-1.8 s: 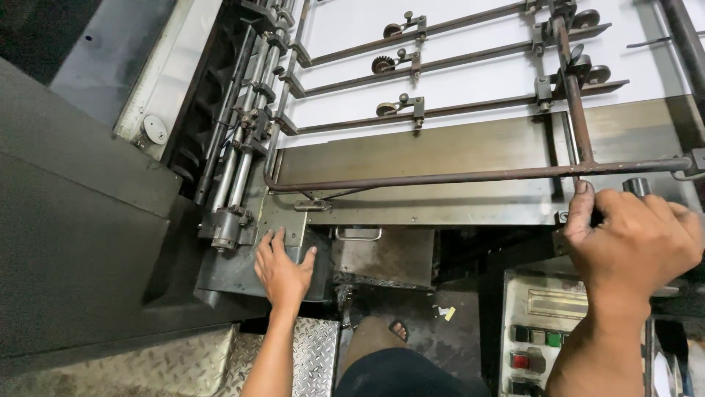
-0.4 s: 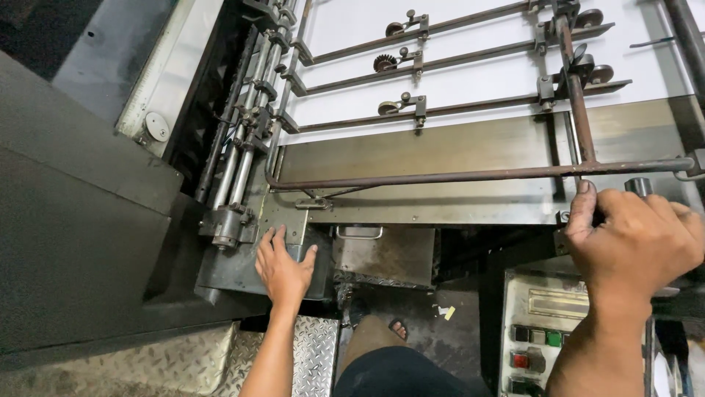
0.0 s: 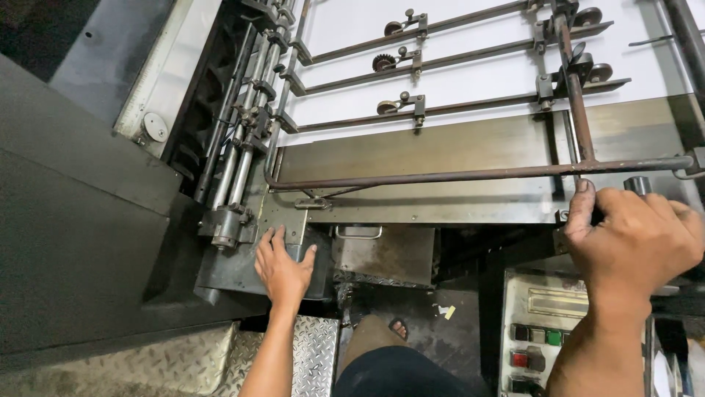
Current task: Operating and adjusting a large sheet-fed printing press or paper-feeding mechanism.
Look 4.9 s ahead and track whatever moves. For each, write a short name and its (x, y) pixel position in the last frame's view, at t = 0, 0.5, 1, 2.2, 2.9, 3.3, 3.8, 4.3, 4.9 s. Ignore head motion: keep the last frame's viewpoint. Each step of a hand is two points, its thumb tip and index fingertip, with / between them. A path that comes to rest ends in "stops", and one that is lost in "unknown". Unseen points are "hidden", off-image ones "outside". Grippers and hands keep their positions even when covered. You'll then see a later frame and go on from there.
right hand: (597, 204)/(602, 224) (600, 205)/(604, 225) (599, 205)/(605, 227) (598, 204)/(604, 221) (598, 204)/(604, 223) (598, 204)/(605, 226) (597, 204)/(604, 226) (599, 204)/(605, 220) (608, 190)/(619, 211)

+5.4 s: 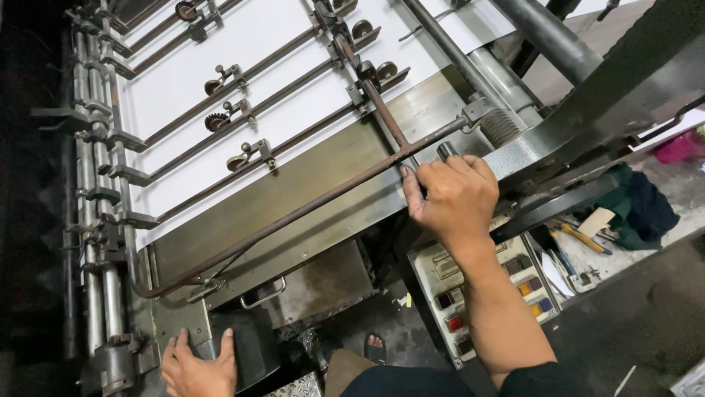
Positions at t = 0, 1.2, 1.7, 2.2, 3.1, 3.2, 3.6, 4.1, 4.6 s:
left hand: (229, 333)/(185, 335) (227, 336)/(182, 337) (225, 336)/(177, 336) (219, 339)/(169, 339) stops
right hand: (406, 167)/(425, 183) (404, 168)/(423, 185) (397, 170)/(414, 183) (405, 178)/(419, 190) (414, 182)/(424, 190) (415, 182)/(424, 189) (414, 182)/(426, 195) stops

